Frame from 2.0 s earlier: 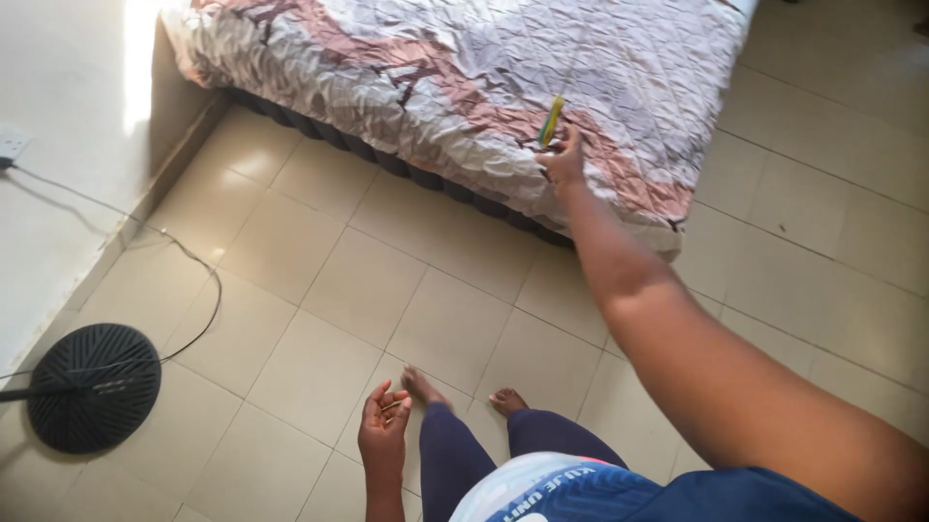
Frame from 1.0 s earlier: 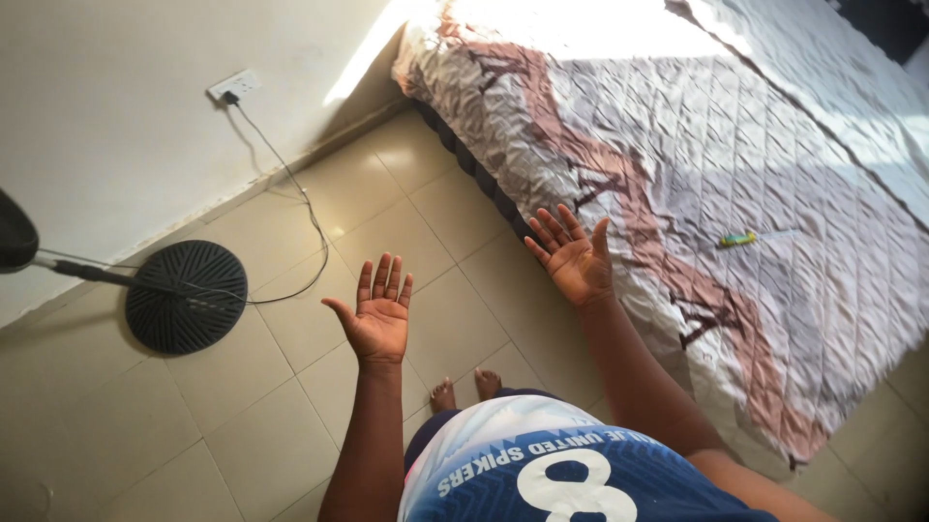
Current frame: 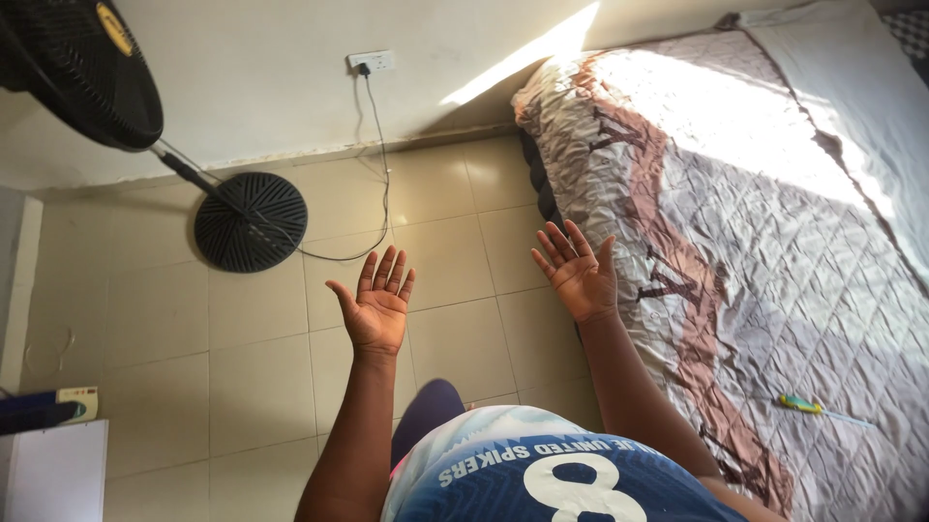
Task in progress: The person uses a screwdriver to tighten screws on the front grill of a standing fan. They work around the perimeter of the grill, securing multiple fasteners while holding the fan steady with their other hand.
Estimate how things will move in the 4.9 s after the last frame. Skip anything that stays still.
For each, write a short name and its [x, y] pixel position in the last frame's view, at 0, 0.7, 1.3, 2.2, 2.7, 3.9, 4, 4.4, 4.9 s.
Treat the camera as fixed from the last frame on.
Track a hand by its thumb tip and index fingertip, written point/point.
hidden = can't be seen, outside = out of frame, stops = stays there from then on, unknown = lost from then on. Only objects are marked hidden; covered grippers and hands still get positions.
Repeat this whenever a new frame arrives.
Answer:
black standing fan: [181, 168] [181, 168] [181, 168] [181, 168] [181, 168] [181, 168] [181, 168] [415, 214] [478, 284]
black power plug with cord: [363, 68] [363, 68] [363, 68] [384, 63] [421, 92] [333, 219] [331, 216] [326, 252] [402, 289]
left hand: [327, 281]/[377, 252] [309, 199]/[353, 181] [299, 166]/[336, 146] [318, 134]/[351, 121] [326, 158]/[353, 150] [346, 220]/[357, 220] [345, 224]/[360, 224] [345, 263]/[358, 264] [419, 281]/[431, 284]
right hand: [615, 236]/[567, 223] [540, 157]/[501, 151] [445, 100]/[418, 103] [377, 82]/[391, 91] [420, 121]/[426, 126] [366, 221]/[365, 205] [371, 216]/[371, 202] [371, 215]/[379, 210] [424, 275]/[427, 271]

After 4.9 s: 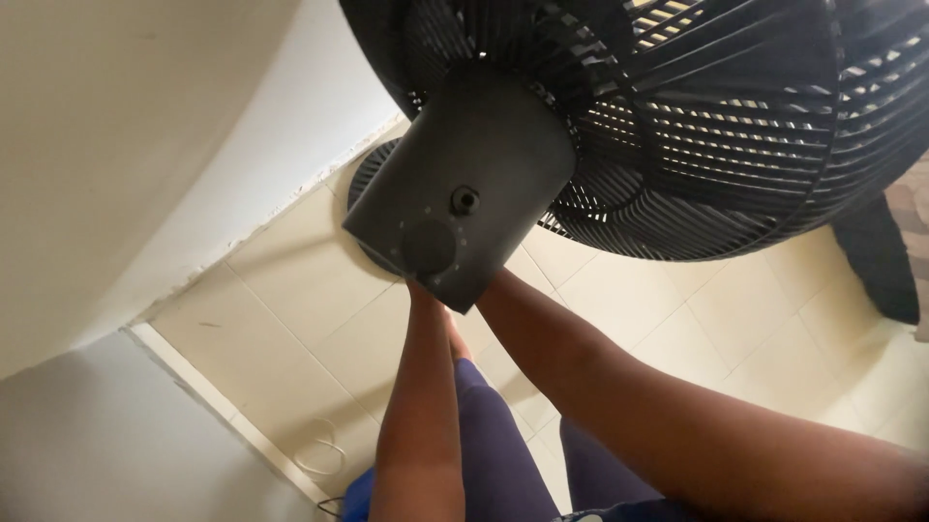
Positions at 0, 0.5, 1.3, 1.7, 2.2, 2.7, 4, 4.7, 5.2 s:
black standing fan: [462, 196] [545, 203] [711, 214] outside outside outside outside outside outside
black power plug with cord: [400, 256] [468, 236] [618, 207] [709, 189] [796, 89] [882, 0] outside outside outside
left hand: [419, 231]/[433, 225] [470, 233]/[490, 237] [553, 221]/[565, 231] [671, 156]/[679, 169] [771, 75]/[765, 88] outside/[849, 3] [853, 8]/[848, 4] outside outside
right hand: [416, 224]/[418, 217] [515, 218]/[518, 218] [671, 215]/[676, 208] [901, 119]/[928, 111] outside outside outside outside outside

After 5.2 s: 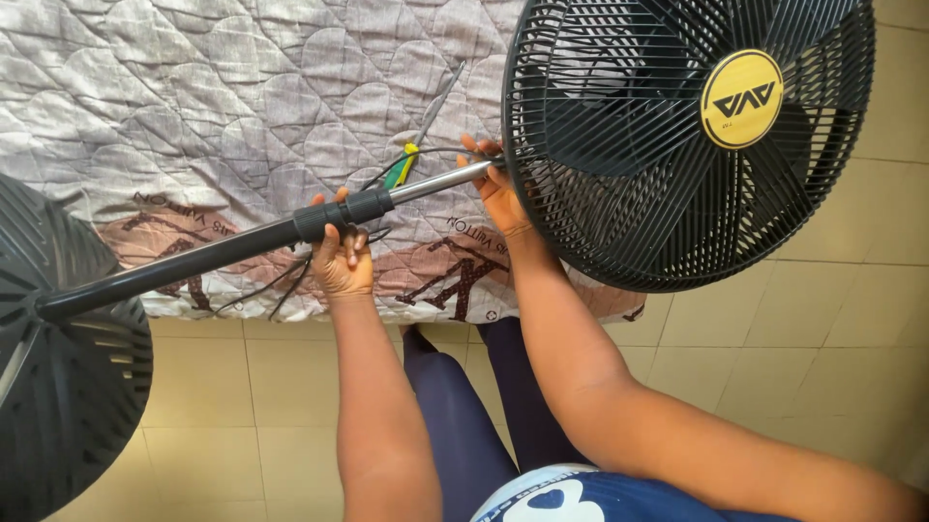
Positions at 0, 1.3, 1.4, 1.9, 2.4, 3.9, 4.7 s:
yellow and green screwdriver: [412, 149] [412, 149] [412, 149] [412, 149] [412, 149] [499, 278] [489, 202]
black standing fan: [373, 203] [373, 214] [370, 210] [359, 199] [366, 202] [382, 205] [408, 214]
black power plug with cord: [322, 241] [305, 300] [300, 297] [260, 276] [262, 264] [301, 301] [356, 456]
left hand: [326, 226]/[317, 197] [308, 233]/[315, 227] [304, 231]/[312, 226] [287, 217]/[307, 218] [291, 208]/[307, 221] [339, 234]/[331, 224] [413, 299]/[384, 260]
right hand: [488, 170]/[499, 144] [473, 164]/[474, 159] [469, 158]/[470, 153] [455, 142]/[465, 142] [462, 154]/[478, 154] [512, 307]/[494, 274] [477, 226]/[472, 208]

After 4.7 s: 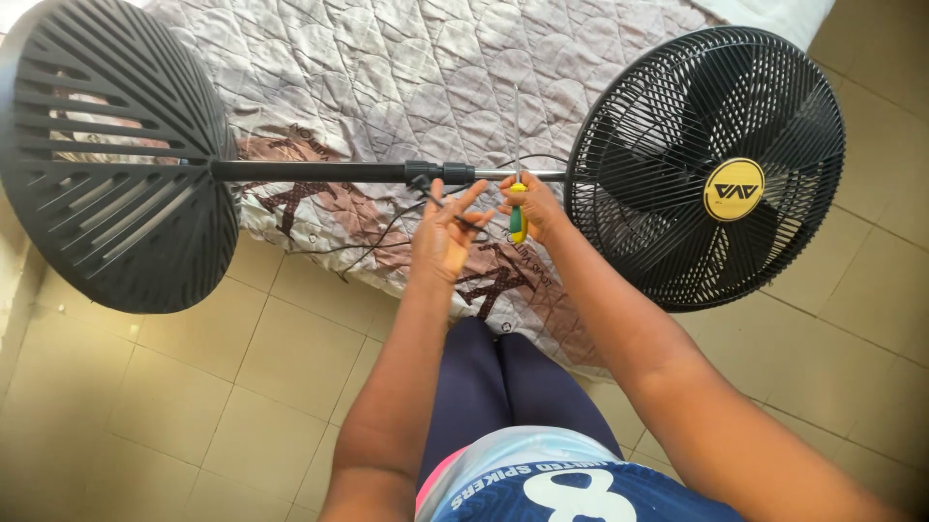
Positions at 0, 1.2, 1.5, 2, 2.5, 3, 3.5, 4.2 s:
yellow and green screwdriver: [518, 188] [520, 178] [518, 176] [518, 177] [522, 182] [519, 180] [540, 143] [634, 199]
black power plug with cord: [421, 184] [441, 237] [446, 232] [452, 213] [449, 194] [451, 218] stops
left hand: [452, 202]/[436, 182] [440, 253]/[437, 245] [454, 233]/[463, 237] [457, 208]/[464, 207] [475, 197]/[457, 193] [509, 188]/[471, 177] [486, 176]/[473, 171] [484, 171]/[455, 175]
right hand: [505, 200]/[506, 185] [510, 192]/[509, 176] [508, 191]/[507, 176] [507, 191]/[508, 176] [509, 195]/[510, 180] [507, 192]/[508, 183] [527, 171]/[528, 153] [620, 226]/[634, 197]

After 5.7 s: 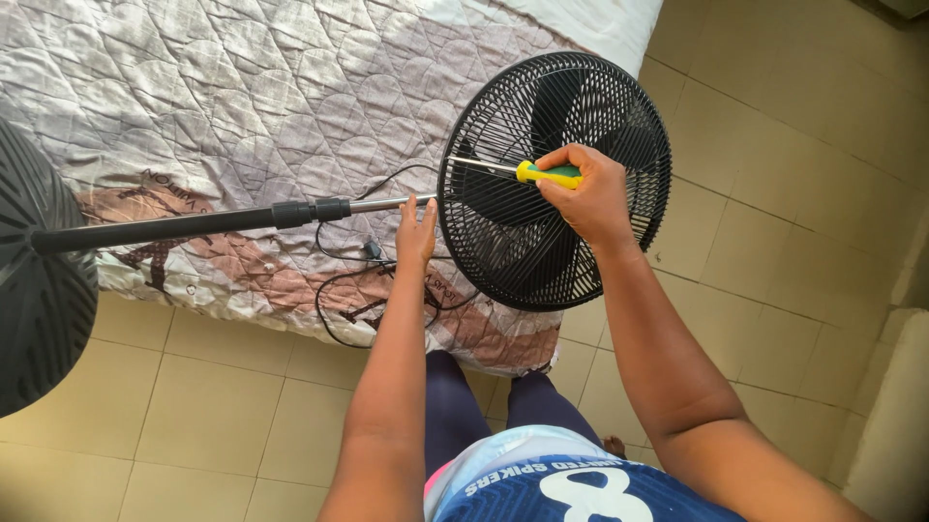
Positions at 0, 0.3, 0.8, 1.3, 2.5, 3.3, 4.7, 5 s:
yellow and green screwdriver: [524, 171] [515, 171] [503, 170] [482, 171] [466, 154] [470, 151] [474, 156] [477, 158]
left hand: [433, 201]/[412, 194] [434, 201]/[412, 195] [436, 203]/[415, 198] [433, 208]/[427, 210] [435, 208]/[436, 213] stops
right hand: [541, 183]/[544, 167] [531, 183]/[534, 169] [509, 174]/[517, 157] [482, 156]/[496, 141] [456, 160]/[470, 138] [468, 135]/[475, 113] [469, 149]/[477, 124] [469, 149]/[485, 132]

